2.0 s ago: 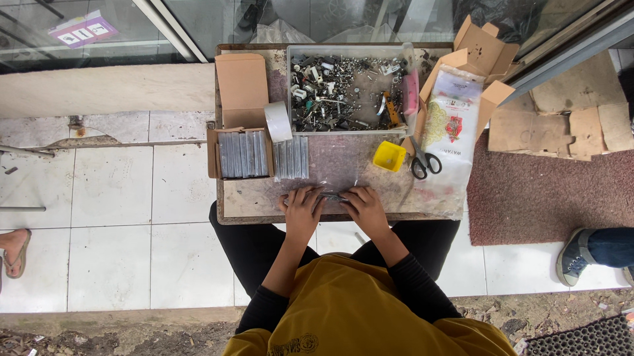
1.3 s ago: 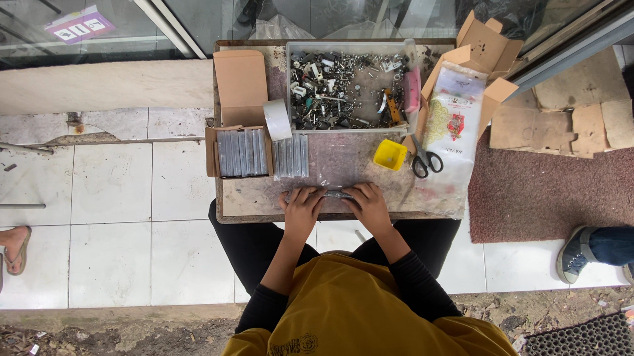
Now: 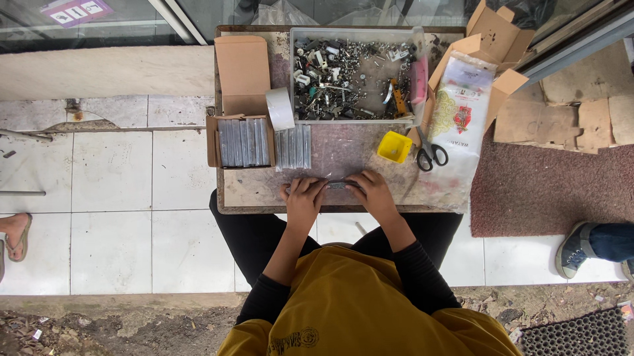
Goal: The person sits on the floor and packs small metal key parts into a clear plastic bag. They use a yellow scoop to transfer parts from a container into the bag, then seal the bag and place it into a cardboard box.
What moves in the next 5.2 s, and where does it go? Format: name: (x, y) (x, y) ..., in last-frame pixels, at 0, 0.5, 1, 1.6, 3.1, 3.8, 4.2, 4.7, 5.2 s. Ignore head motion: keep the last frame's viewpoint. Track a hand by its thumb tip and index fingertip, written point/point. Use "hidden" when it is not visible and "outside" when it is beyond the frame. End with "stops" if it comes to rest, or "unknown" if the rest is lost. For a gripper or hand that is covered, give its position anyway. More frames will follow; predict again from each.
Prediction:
left hand: (326, 187)/(326, 181) (335, 184)/(328, 176) (331, 187)/(330, 178) (328, 188)/(328, 178) (332, 185)/(330, 180) (334, 187)/(338, 168) (339, 191)/(337, 169) (339, 189)/(339, 178) (338, 194)/(337, 184)
right hand: (347, 185)/(346, 179) (346, 185)/(345, 180) (362, 184)/(363, 177) (344, 184)/(344, 179) (349, 185)/(348, 177) (338, 188)/(335, 180) (342, 189)/(340, 181) (344, 190)/(343, 184) (355, 188)/(354, 185)

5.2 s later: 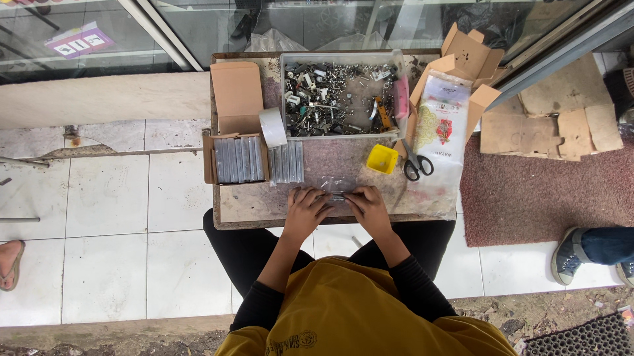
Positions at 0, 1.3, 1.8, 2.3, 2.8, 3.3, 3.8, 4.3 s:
black-handled scissors: (414, 162) (414, 162) (414, 162) (414, 162) (414, 162) (413, 166) (414, 163) (337, 141)
left hand: (332, 205)/(330, 196) (329, 201)/(328, 195) (330, 197)/(328, 191) (331, 196)/(328, 190) (298, 183)/(294, 172) (273, 149)/(283, 159) (275, 149)/(277, 151) (275, 149)/(279, 153)
right hand: (347, 199)/(346, 196) (344, 197)/(343, 190) (362, 193)/(362, 186) (353, 201)/(355, 187) (395, 192)/(389, 177) (408, 175)/(415, 164) (411, 172)/(417, 153) (340, 155)/(342, 133)

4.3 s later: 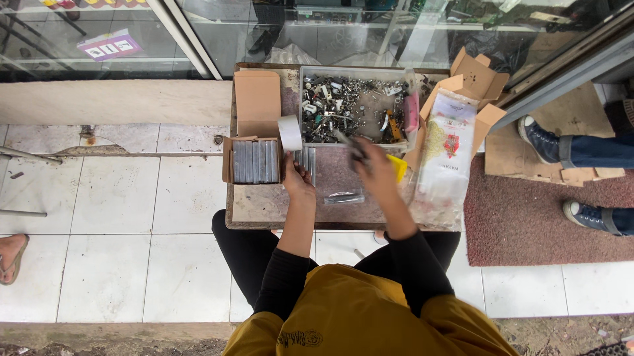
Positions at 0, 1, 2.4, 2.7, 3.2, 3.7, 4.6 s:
black-handled scissors: (351, 146) (285, 129) (309, 162) (311, 164) (341, 171) (346, 161) (353, 161)
left hand: (289, 153)/(293, 157) (287, 158)/(291, 166) (289, 161)/(294, 170) (291, 164)/(294, 171) (291, 185)/(298, 178) (313, 198)/(317, 186) (331, 195)/(333, 180)
right hand: (353, 160)/(357, 139) (294, 143)/(288, 115) (309, 173)/(302, 164) (312, 175)/(303, 165) (340, 179)/(335, 149) (341, 166)/(342, 159) (363, 178)/(367, 169)

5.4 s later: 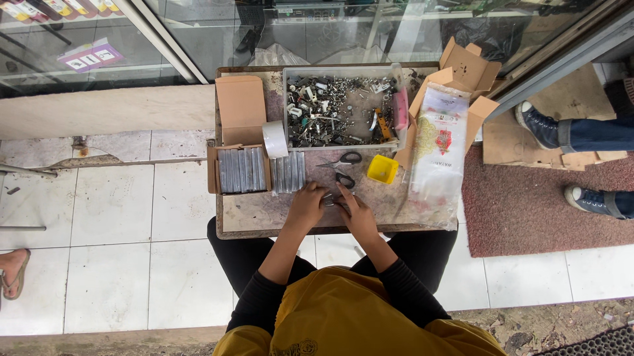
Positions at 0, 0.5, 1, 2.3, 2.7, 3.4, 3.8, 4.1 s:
small plastic-wrapped packet of metal parts: (331, 200) (333, 203) (336, 204) (337, 196) (337, 197) (309, 174) (304, 173) (303, 167)
left hand: (323, 200)/(328, 191) (327, 201)/(327, 199) (328, 213)/(327, 209) (331, 209)/(329, 212) (328, 209)/(328, 209) (294, 217)/(292, 207) (292, 218)/(291, 207) (311, 190)/(313, 175)
right hand: (337, 205)/(336, 183) (339, 206)/(336, 187) (338, 206)/(337, 186) (337, 205)/(340, 207) (337, 207)/(339, 208) (314, 177)/(320, 168) (306, 183)/(310, 164) (323, 179)/(318, 168)

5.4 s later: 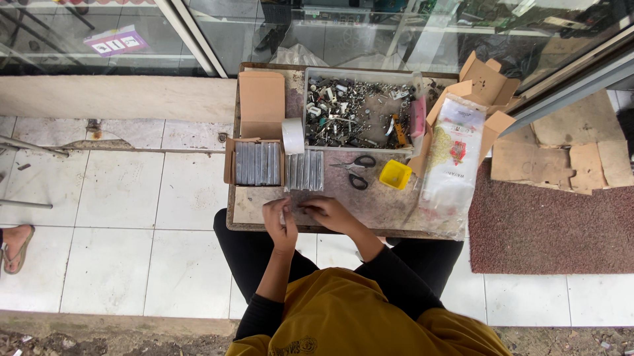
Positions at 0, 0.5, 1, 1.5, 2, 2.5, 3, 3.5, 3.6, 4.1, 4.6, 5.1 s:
left hand: (284, 208)/(290, 198) (277, 209)/(279, 200) (308, 204)/(300, 181) (309, 209)/(296, 185) (309, 212)/(294, 188) (309, 212)/(296, 187) (313, 211)/(302, 187) (320, 216)/(318, 196) (322, 215)/(321, 196) (329, 217)/(331, 200) (341, 222)/(346, 208) (343, 225)/(349, 211)
right hand: (307, 207)/(298, 202) (298, 193)/(292, 184) (307, 190)/(297, 173) (297, 187)/(285, 168) (292, 186)/(283, 171) (312, 199)/(307, 186) (419, 215)/(415, 211) (421, 230)/(425, 241) (434, 243)/(436, 250) (438, 223)/(438, 220) (431, 226)/(448, 219) (422, 224)/(427, 230)

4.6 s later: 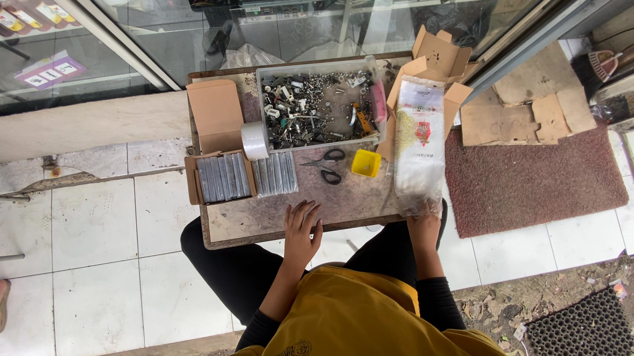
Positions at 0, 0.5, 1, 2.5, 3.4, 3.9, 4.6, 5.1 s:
yellow plastic scoop cup: (366, 163) (366, 163) (366, 163) (341, 181) (309, 211) stops
empty clear plastic bag: hidden hidden hidden (304, 196) (287, 207) stops
left hand: (320, 220)/(322, 206) (322, 223)/(325, 209) (323, 225)/(327, 213) (290, 199)/(296, 183) (298, 221)/(290, 205) (298, 225)/(291, 211) (299, 226)/(293, 213) (288, 228)/(283, 217)
right hand: (410, 205)/(426, 196) (399, 208)/(405, 213) (404, 210)/(408, 221) (337, 191)/(350, 166) (341, 112)/(337, 107) (345, 140)/(356, 145) (330, 100)/(322, 83) (322, 84)/(320, 79)

